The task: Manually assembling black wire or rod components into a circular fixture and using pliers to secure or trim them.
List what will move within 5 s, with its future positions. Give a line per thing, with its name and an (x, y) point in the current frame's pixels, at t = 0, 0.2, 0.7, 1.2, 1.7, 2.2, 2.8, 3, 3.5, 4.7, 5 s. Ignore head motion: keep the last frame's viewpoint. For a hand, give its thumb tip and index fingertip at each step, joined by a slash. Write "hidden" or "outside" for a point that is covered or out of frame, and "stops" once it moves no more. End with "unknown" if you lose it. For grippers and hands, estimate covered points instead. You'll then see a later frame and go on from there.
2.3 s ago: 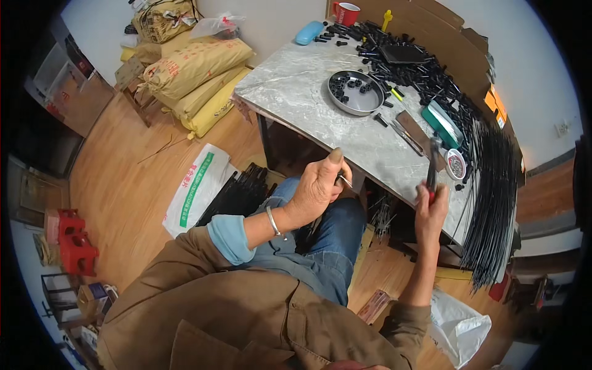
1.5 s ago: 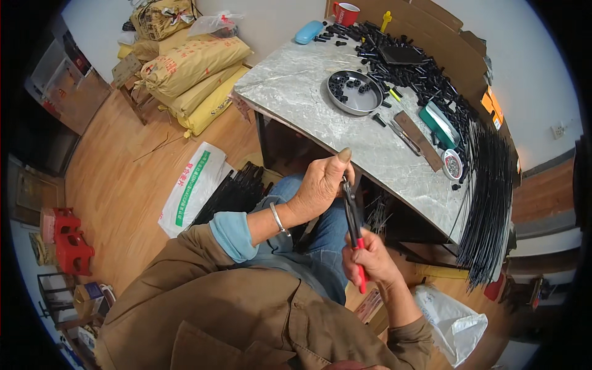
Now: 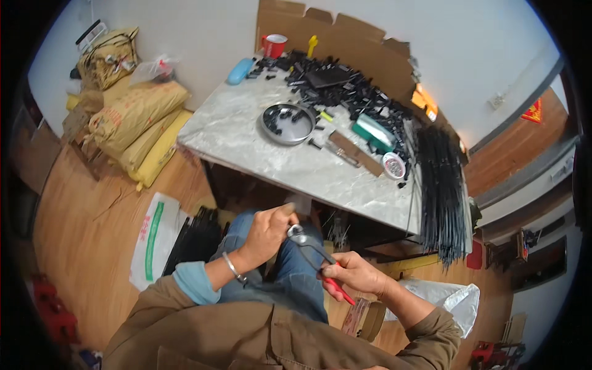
red-handled end-cutting pliers: (320, 263) (334, 262) (326, 260) (322, 262) (375, 184) (397, 159) (403, 158) (405, 155) (351, 183) (296, 201) (296, 202)
bound bundle of black umbrella ribs: (285, 230) (298, 230) (291, 224) (285, 219) (279, 213) (290, 207) (292, 211) (293, 208) (294, 201) (268, 221) (267, 219)
left hand: (288, 205)/(292, 230) (302, 207)/(304, 227) (296, 202)/(302, 227) (296, 198)/(301, 224) (277, 183)/(290, 216) (286, 181)/(297, 214) (289, 186)/(300, 218) unknown
right hand: (323, 277)/(324, 277) (338, 291)/(339, 278) (321, 263)/(315, 274) (315, 260)/(315, 281) (377, 189)/(381, 185) (398, 165)/(400, 164) (401, 162)/(406, 160) (401, 161)/(407, 160) (347, 171)/(339, 184) (281, 203)/(277, 207) (280, 202)/(276, 206)

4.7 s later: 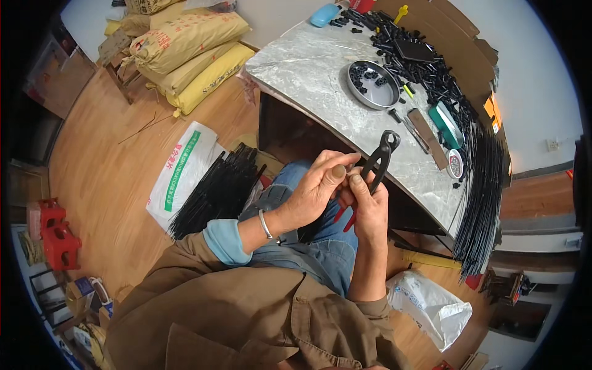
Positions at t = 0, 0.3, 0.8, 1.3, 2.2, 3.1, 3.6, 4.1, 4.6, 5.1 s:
red-handled end-cutting pliers: (372, 176) (370, 177) (373, 177) (370, 178) (373, 225) (376, 224) (416, 166) (424, 164) (425, 175) (425, 175)
bound bundle of black umbrella ribs: (337, 190) (337, 188) (340, 188) (340, 178) (350, 194) (352, 194) (204, 97) (238, 189) hidden hidden
left hand: (342, 166)/(355, 157) (342, 168)/(358, 158) (346, 169)/(361, 159) (341, 153)/(358, 169) (359, 166)/(351, 197) (364, 168)/(357, 198) unknown
right hand: (356, 174)/(349, 176) (355, 172)/(348, 175) (359, 171)/(349, 175) (355, 177)/(347, 168) (361, 228)/(365, 229) (366, 231)/(367, 226) (409, 166)/(422, 161) (418, 168)/(431, 159) (477, 189)/(480, 192) (470, 184)/(483, 185)

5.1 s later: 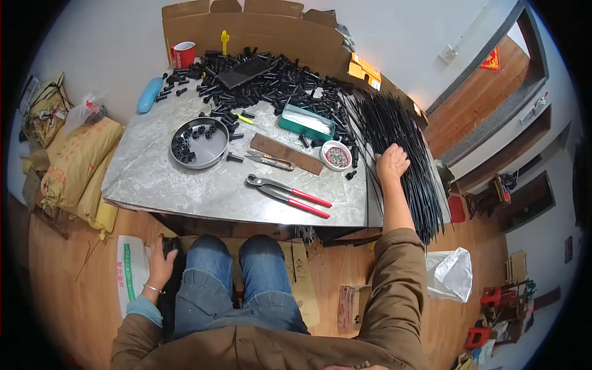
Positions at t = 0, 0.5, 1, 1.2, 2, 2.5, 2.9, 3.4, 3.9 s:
bunch of black umbrella ribs: hidden (396, 158) (403, 156) (407, 149) (419, 119) (246, 140) (244, 75) (245, 139) (252, 142)
left hand: (172, 252)/(160, 234) (177, 258)/(166, 240) (174, 266)/(164, 250) (178, 266)/(168, 250) (228, 240)/(240, 237) (264, 79)/(281, 102) (273, 66)/(277, 83) (251, 71)/(266, 92) (259, 89)/(278, 95)
right hand: (378, 157)/(392, 148) (387, 148)/(391, 155) (394, 147)/(403, 147) (403, 141)/(405, 143) (411, 105)/(410, 118) (244, 203)/(248, 205) (227, 156)/(230, 170) (231, 197)/(230, 196) (254, 245)/(244, 240)

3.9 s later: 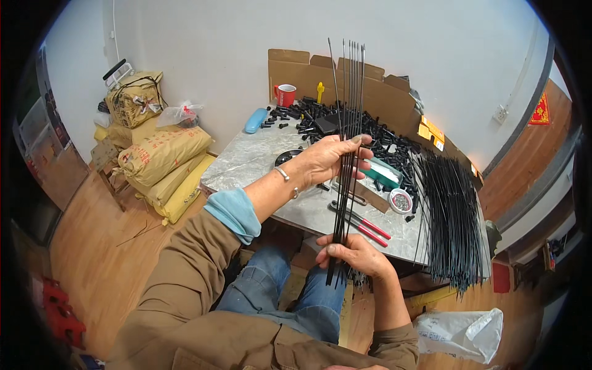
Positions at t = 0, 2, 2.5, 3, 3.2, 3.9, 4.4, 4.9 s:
bunch of black umbrella ribs: (347, 171) (346, 211) (353, 203) (349, 202) (350, 204) stops
thin silver wire: hidden hidden hidden (389, 165) (381, 187) (380, 188) (385, 187) (387, 188)
left hand: (357, 136)/(367, 143) (363, 186)/(369, 183) (371, 195)/(376, 199) (369, 192)/(374, 196) (370, 192)/(375, 196) (371, 192)/(376, 196) (375, 193)/(380, 197) (379, 194)/(383, 197)
right hand: (330, 245)/(321, 243) (347, 203)/(341, 198) (379, 169)/(380, 168) (395, 168)/(393, 166) (387, 190)/(388, 186) (389, 191)/(386, 183) (396, 192)/(395, 187) (396, 191)/(395, 187)

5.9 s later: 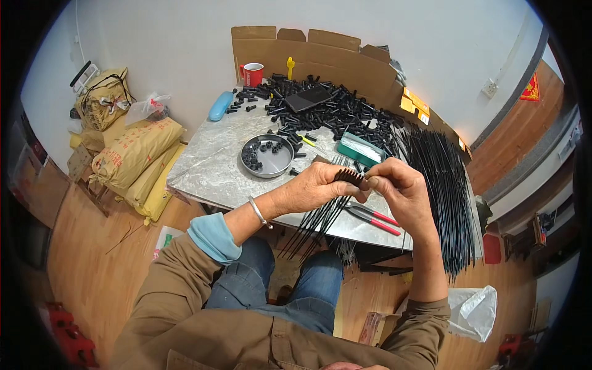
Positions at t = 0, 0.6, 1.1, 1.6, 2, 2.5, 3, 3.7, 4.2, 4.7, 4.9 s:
bunch of black umbrella ribs: (327, 202) (330, 202) (328, 201) (327, 210) (326, 217) (333, 216) (330, 229) (324, 231) (321, 228) (323, 226) (325, 224)
thin silver wire: (364, 176) (354, 172) (345, 166) (338, 163) (383, 193) (377, 174) (398, 203) (380, 236) (356, 242) (357, 228) (360, 217)
thin silver wire: hidden hidden hidden hidden hidden (355, 157) (354, 169) (348, 173) stops
left hand: (358, 190)/(364, 193) (349, 198)/(355, 194) (349, 202)/(353, 191) (337, 226)/(347, 204) (327, 240)/(339, 201) (330, 238)/(336, 198) (325, 245)/(335, 206) (321, 248)/(333, 207) stops
right hand: (370, 180)/(371, 178) (361, 176)/(365, 175) (356, 166)/(359, 168) (347, 165)/(348, 160) (406, 133)/(399, 138) (355, 161)/(355, 160) (360, 172)/(359, 168) (356, 171)/(354, 169) (354, 167)/(353, 164) stops

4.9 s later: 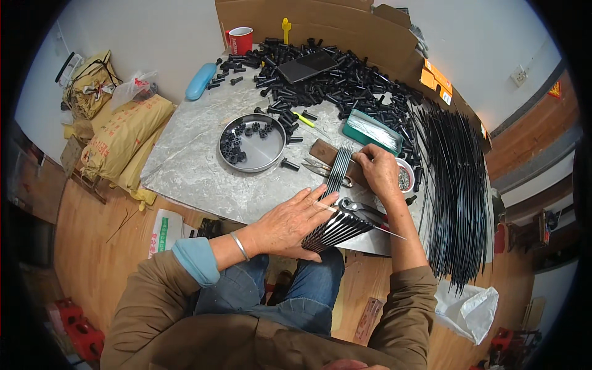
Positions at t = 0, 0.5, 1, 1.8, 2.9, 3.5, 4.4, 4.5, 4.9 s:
bunch of black umbrella ribs: (324, 229) (327, 229) (330, 228) (329, 233) (324, 239) hidden hidden hidden (323, 243)
thin silver wire: (367, 223) (376, 215) (383, 216) (386, 221) (372, 253) hidden hidden hidden (383, 255)
thin silver wire: (352, 156) (352, 157) (345, 147) (352, 158) (351, 162) hidden hidden hidden (349, 162)
thin silver wire: hidden hidden hidden (374, 127) (355, 157) stops
right hand: (358, 156)/(362, 155) (362, 153)/(360, 149) (359, 148)/(359, 142) (379, 125)/(381, 122) (367, 162)/(363, 158) (365, 161)/(362, 157) (363, 157)/(361, 153) (362, 156)/(359, 152) (371, 158)/(372, 154)

